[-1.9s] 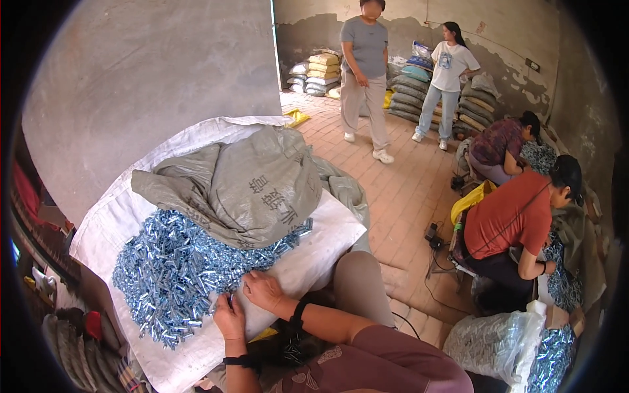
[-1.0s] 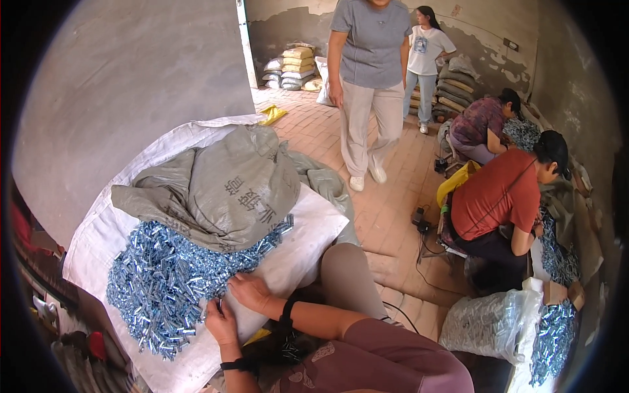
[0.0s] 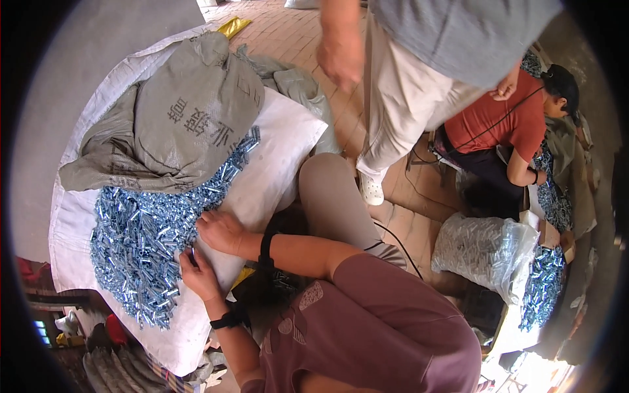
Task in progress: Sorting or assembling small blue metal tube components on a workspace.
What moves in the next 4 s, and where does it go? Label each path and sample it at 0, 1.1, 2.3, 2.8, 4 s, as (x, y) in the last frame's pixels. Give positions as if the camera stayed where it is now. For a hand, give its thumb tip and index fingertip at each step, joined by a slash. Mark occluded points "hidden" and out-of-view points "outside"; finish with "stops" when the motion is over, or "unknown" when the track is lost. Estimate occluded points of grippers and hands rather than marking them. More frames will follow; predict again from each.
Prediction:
small blue metal tube: (192, 258) (196, 257) (207, 273) (204, 279) (229, 269)
left hand: (194, 252)/(192, 251) (197, 251)/(194, 251) (213, 272)/(208, 267) (210, 277)/(206, 277) (228, 274)/(228, 268)
right hand: (206, 232)/(205, 229) (203, 230)/(205, 227) (206, 259)/(207, 261) (209, 257)/(211, 258) (215, 256)/(217, 250)

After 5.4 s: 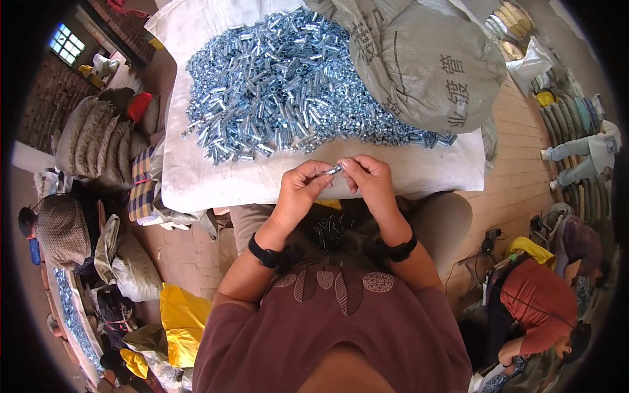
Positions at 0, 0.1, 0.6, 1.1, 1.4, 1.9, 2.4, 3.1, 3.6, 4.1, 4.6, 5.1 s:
small blue metal tube: hidden hidden hidden hidden hidden (324, 155) (331, 169) hidden hidden hidden hidden hidden
small blue metal tube: hidden hidden hidden hidden hidden hidden hidden hidden hidden (304, 164) (318, 168) (319, 183)
left hand: (329, 178)/(332, 172) (330, 180)/(333, 173) (330, 180)/(330, 177) (299, 139)/(305, 132) (294, 135)/(302, 131) (321, 161)/(319, 154) (328, 176)/(329, 172) (296, 147)/(300, 139) (302, 150)/(299, 148) (304, 169)/(306, 163) (315, 172)/(319, 169) (313, 178)/(313, 175)
right hand: (345, 162)/(340, 167) (345, 164)/(341, 170) (338, 170)/(341, 172) (327, 147)/(336, 144) (340, 144)/(342, 139) (340, 149)/(333, 147) (340, 166)/(343, 165) (323, 151)/(325, 146) (334, 153)/(336, 149) (321, 159)/(317, 156) (327, 163)/(327, 162) (323, 163)/(326, 160)

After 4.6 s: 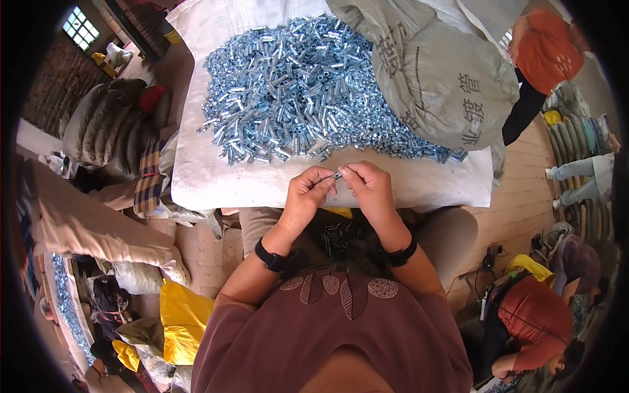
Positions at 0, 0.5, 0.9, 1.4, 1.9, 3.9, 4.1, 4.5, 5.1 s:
small blue metal tube: (334, 176) (333, 191) hidden hidden hidden hidden hidden hidden hidden
left hand: (331, 180)/(335, 178) (328, 186)/(328, 182) (303, 151)/(296, 149) (331, 172)/(331, 165) (336, 182)/(337, 177) (332, 184)/(334, 183) (329, 193)/(329, 189) (287, 162)/(288, 153) (294, 165)/(293, 151)
right hand: (344, 172)/(343, 171) (339, 172)/(342, 169) (328, 163)/(332, 156) (350, 163)/(345, 161) (352, 174)/(352, 174) (339, 179)/(340, 179) (336, 175)/(336, 172) (322, 162)/(324, 157) (336, 160)/(333, 151)

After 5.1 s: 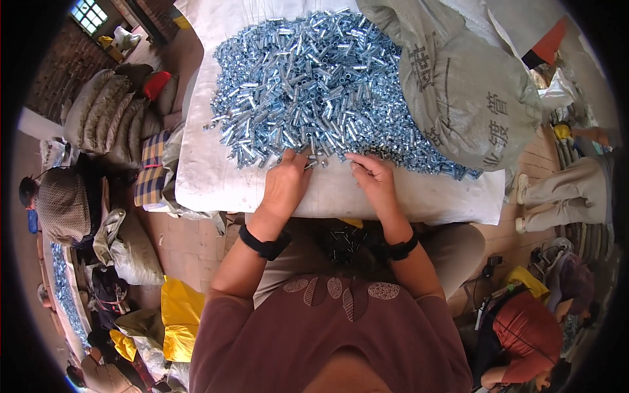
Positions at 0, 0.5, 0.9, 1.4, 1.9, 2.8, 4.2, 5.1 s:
small blue metal tube: hidden (336, 185) (360, 194) (352, 195) hidden hidden hidden hidden
small blue metal tube: hidden hidden hidden hidden hidden (367, 185) (381, 200) (364, 196)
left hand: (307, 170)/(307, 155) (337, 190)/(339, 182) (355, 200)/(357, 195) (351, 198)/(354, 196) (308, 160)/(310, 153) (362, 192)/(366, 185) (378, 208)/(382, 201) (367, 201)/(369, 200)
right hand: (352, 168)/(349, 158) (360, 183)/(354, 179) (372, 188)/(365, 191) (359, 197)/(360, 191) (347, 162)/(353, 155) (389, 180)/(381, 175) (396, 194)/(388, 195) (371, 197)/(373, 193)

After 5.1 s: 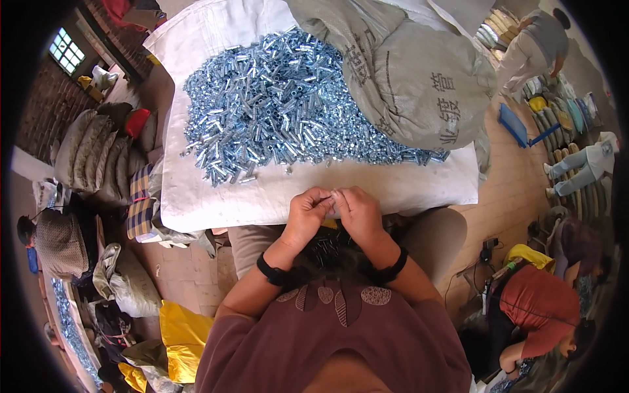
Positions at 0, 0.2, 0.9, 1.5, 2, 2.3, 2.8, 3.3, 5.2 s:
left hand: (334, 200)/(336, 200) (328, 190)/(326, 184) (301, 150)/(300, 146) (299, 170)/(297, 168) (301, 165)/(298, 162) (300, 166)/(296, 164) (305, 166)/(301, 164) stops
right hand: (337, 197)/(339, 193) (343, 166)/(346, 163) (337, 167)/(342, 167) (334, 189)/(336, 186) (336, 184)/(337, 181) (335, 184)/(337, 181) (338, 184)/(339, 182) (342, 184)/(344, 181) (343, 185)/(346, 184)

